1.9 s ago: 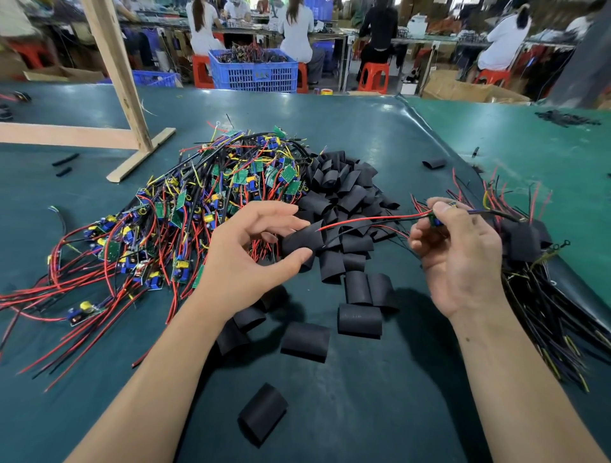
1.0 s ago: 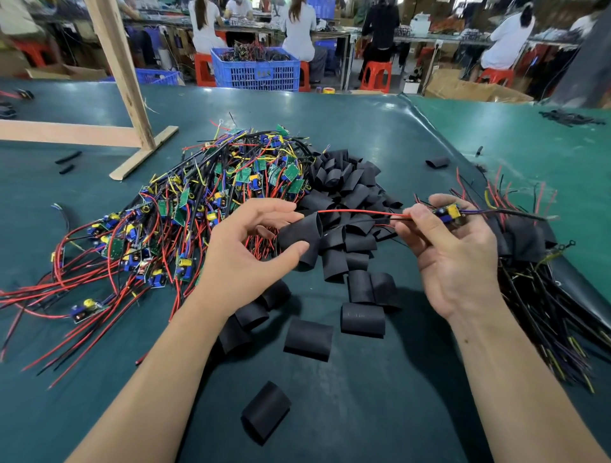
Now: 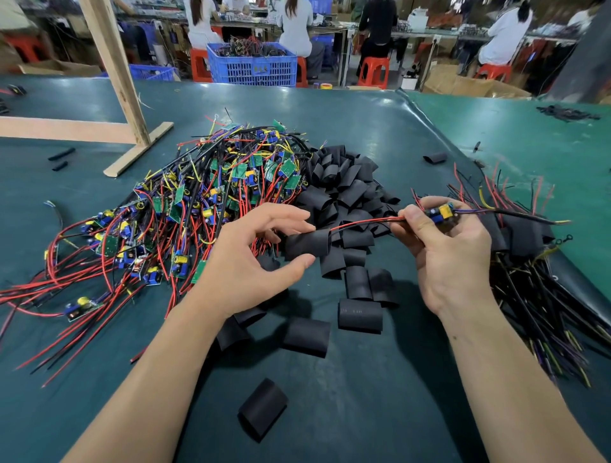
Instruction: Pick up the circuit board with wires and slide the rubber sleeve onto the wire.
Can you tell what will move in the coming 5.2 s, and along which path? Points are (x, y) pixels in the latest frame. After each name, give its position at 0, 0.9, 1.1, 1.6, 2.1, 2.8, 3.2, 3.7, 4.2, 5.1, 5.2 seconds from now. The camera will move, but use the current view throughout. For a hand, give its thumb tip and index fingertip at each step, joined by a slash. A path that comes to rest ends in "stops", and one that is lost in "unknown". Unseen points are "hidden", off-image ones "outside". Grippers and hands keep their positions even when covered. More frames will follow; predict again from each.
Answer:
circuit board with wires: (439, 214) (344, 226) (342, 226) (340, 230) (335, 230) (329, 231) (329, 231) (330, 234) (426, 186) (499, 224) (499, 224)
black rubber sleeve: (307, 244) (311, 236) (310, 236) (311, 239) (315, 239) (314, 234) (316, 234) (318, 237) (423, 185) (498, 222) (498, 222)
left hand: (308, 257)/(306, 215) (316, 249)/(311, 219) (314, 250)/(309, 217) (314, 250)/(309, 217) (318, 249)/(313, 220) (318, 244)/(311, 213) (318, 248)/(313, 214) (318, 250)/(317, 215) (273, 206)/(270, 199) (268, 244)/(265, 231) (264, 243)/(263, 230)
right hand: (407, 208)/(423, 203) (356, 223)/(346, 217) (356, 226)/(348, 216) (353, 231)/(344, 217) (345, 237)/(337, 220) (338, 225)/(320, 207) (352, 216)/(315, 218) (324, 239)/(317, 254) (423, 196)/(406, 213) (445, 195)/(419, 222) (433, 194)/(409, 225)

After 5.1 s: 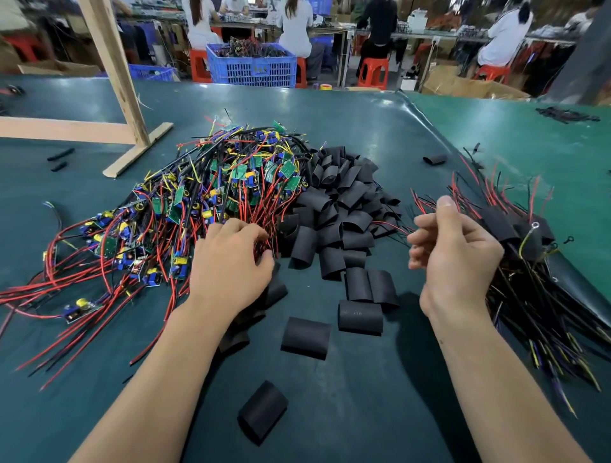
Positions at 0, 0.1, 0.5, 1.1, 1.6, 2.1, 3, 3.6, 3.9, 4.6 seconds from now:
circuit board with wires: hidden hidden hidden (321, 224) (377, 216) (365, 219) (312, 231) (422, 204) (420, 206) (441, 202)
black rubber sleeve: (304, 245) (304, 245) (304, 245) (304, 245) (304, 245) (304, 245) (304, 245) (304, 252) (300, 254) (302, 267)
left hand: (268, 245)/(265, 232) (264, 245)/(262, 231) (241, 234)/(244, 231) (314, 245)/(313, 258) (347, 270)/(343, 280) (328, 239)/(333, 225) (291, 212)/(306, 225) (310, 259)/(309, 233) (306, 267)/(296, 248) (304, 261)/(311, 245)
right hand: (446, 197)/(420, 224) (434, 196)/(409, 227) (428, 197)/(404, 230) (329, 260)/(334, 222) (382, 211)/(373, 214) (376, 219)/(357, 196) (344, 234)/(314, 259) (413, 212)/(410, 180) (412, 207)/(410, 187) (426, 202)/(430, 184)

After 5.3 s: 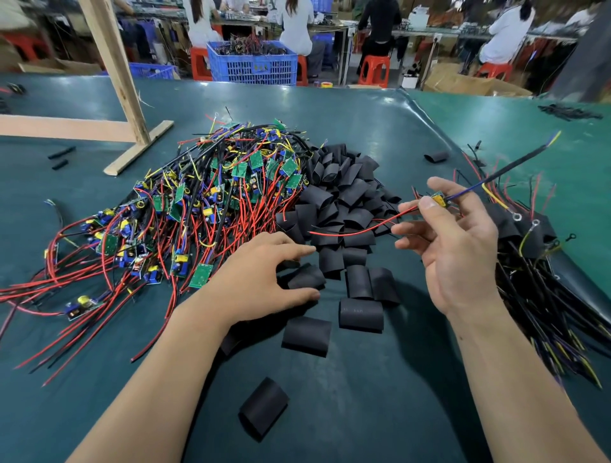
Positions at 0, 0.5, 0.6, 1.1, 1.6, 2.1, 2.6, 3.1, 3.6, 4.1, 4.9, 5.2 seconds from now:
circuit board with wires: (437, 200) (450, 200) (446, 200) (450, 197) (438, 205) (426, 205) (343, 239) (335, 235) (333, 235) stops
black rubber sleeve: (304, 279) (295, 237) (297, 233) (297, 243) (301, 248) (305, 254) (315, 250) (318, 247) stops
left hand: (319, 289)/(316, 249) (304, 249)/(307, 222) (304, 246)/(308, 216) (305, 256)/(312, 224) (309, 258)/(318, 227) (312, 269)/(321, 237) (326, 262)/(332, 225) (327, 257)/(330, 227) (325, 252)/(325, 220) (329, 258)/(332, 224) (329, 255)/(329, 219) (329, 256)/(334, 218)
right hand: (424, 200)/(429, 181) (434, 197)/(440, 181) (431, 197)/(436, 183) (437, 200)/(440, 177) (424, 206)/(426, 187) (409, 206)/(414, 189) (359, 221)/(343, 215) (342, 229)/(341, 228) (342, 223)/(323, 215) (339, 222)/(322, 219) (339, 228)/(325, 224) (338, 227)/(319, 228)

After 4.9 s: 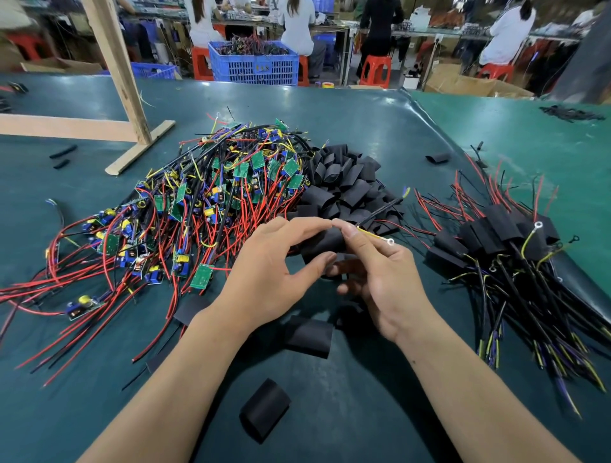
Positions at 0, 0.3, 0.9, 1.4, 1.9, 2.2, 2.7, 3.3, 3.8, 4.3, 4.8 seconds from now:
circuit board with wires: (333, 241) (333, 240) (396, 203) (512, 212) (515, 222) stops
black rubber sleeve: (322, 244) (322, 244) (394, 202) (511, 210) (514, 219) stops
circuit board with wires: hidden hidden hidden hidden hidden hidden hidden hidden (295, 180) (320, 204) (354, 211)
left hand: (331, 256)/(331, 220) (331, 257)/(336, 218) (321, 238)/(315, 213) (309, 234)/(305, 209) (311, 237)/(309, 215) (312, 242)/(310, 216) (303, 251)/(299, 234) (267, 239)/(258, 232) (276, 230)/(275, 238) (318, 257)/(312, 265) (333, 257)/(333, 263)
right hand: (341, 229)/(326, 224) (339, 228)/(321, 229) (407, 201)/(415, 206) (501, 223)/(488, 229) (436, 225)/(420, 228) (416, 230)/(416, 230) (443, 234)/(442, 232) (422, 238)/(425, 236) (396, 225)/(389, 228) (335, 252)/(349, 201) (364, 219)/(354, 206)

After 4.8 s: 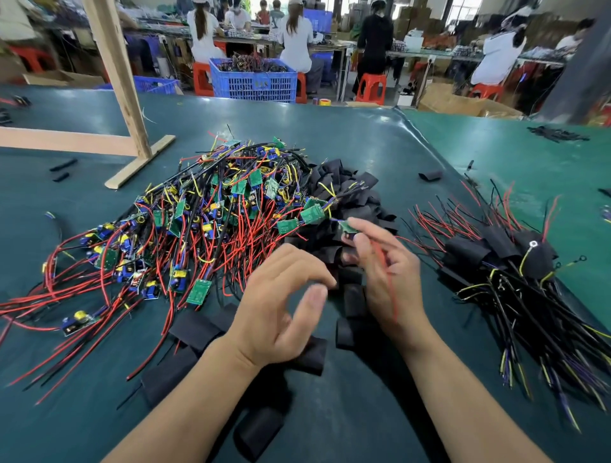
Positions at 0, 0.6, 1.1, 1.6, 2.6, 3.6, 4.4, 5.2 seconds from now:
circuit board with wires: (347, 229) (356, 270) (403, 240) (410, 221) (345, 257) (382, 230) (411, 231) (428, 228)
black rubber sleeve: hidden hidden (294, 285) (294, 285) hidden (281, 273) hidden (269, 216)
green circuit board with wires: (312, 214) (312, 246) (230, 222) (243, 229) stops
left hand: (327, 276)/(327, 281) (318, 265)/(311, 218) (244, 206)/(229, 193) (231, 214)/(191, 207) (325, 249)/(336, 244) (307, 260)/(307, 255) (282, 275)/(312, 253) (269, 225)/(276, 193)
right hand: (357, 238)/(347, 225) (359, 250)/(341, 249) (404, 231)/(398, 227) (406, 227)/(405, 209) (355, 229)/(344, 266) (373, 247)/(380, 245) (390, 238)/(403, 239) (397, 229)/(404, 226)

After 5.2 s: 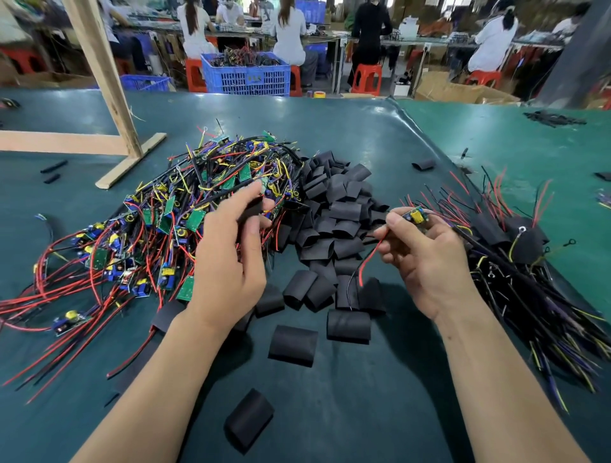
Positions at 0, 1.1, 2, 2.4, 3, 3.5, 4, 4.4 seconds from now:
circuit board with wires: (415, 217) (430, 214) (373, 230) (376, 229) (376, 229) (401, 224) (435, 213) (406, 219)
black rubber sleeve: (251, 209) (306, 268) (273, 253) (262, 262) (245, 251) (263, 254) (269, 251) (270, 259)
left hand: (254, 218)/(259, 186) (323, 275)/(324, 224) (300, 235)/(308, 233) (270, 214)/(288, 217) (268, 221)/(278, 216) (295, 239)/(294, 239) (291, 246)/(294, 214) (255, 223)/(279, 238)
right hand: (385, 218)/(392, 215) (394, 211)/(409, 200) (341, 234)/(347, 227) (346, 228)/(344, 227) (346, 231)/(346, 228) (368, 224)/(372, 214) (401, 212)/(406, 203) (374, 222)/(379, 214)

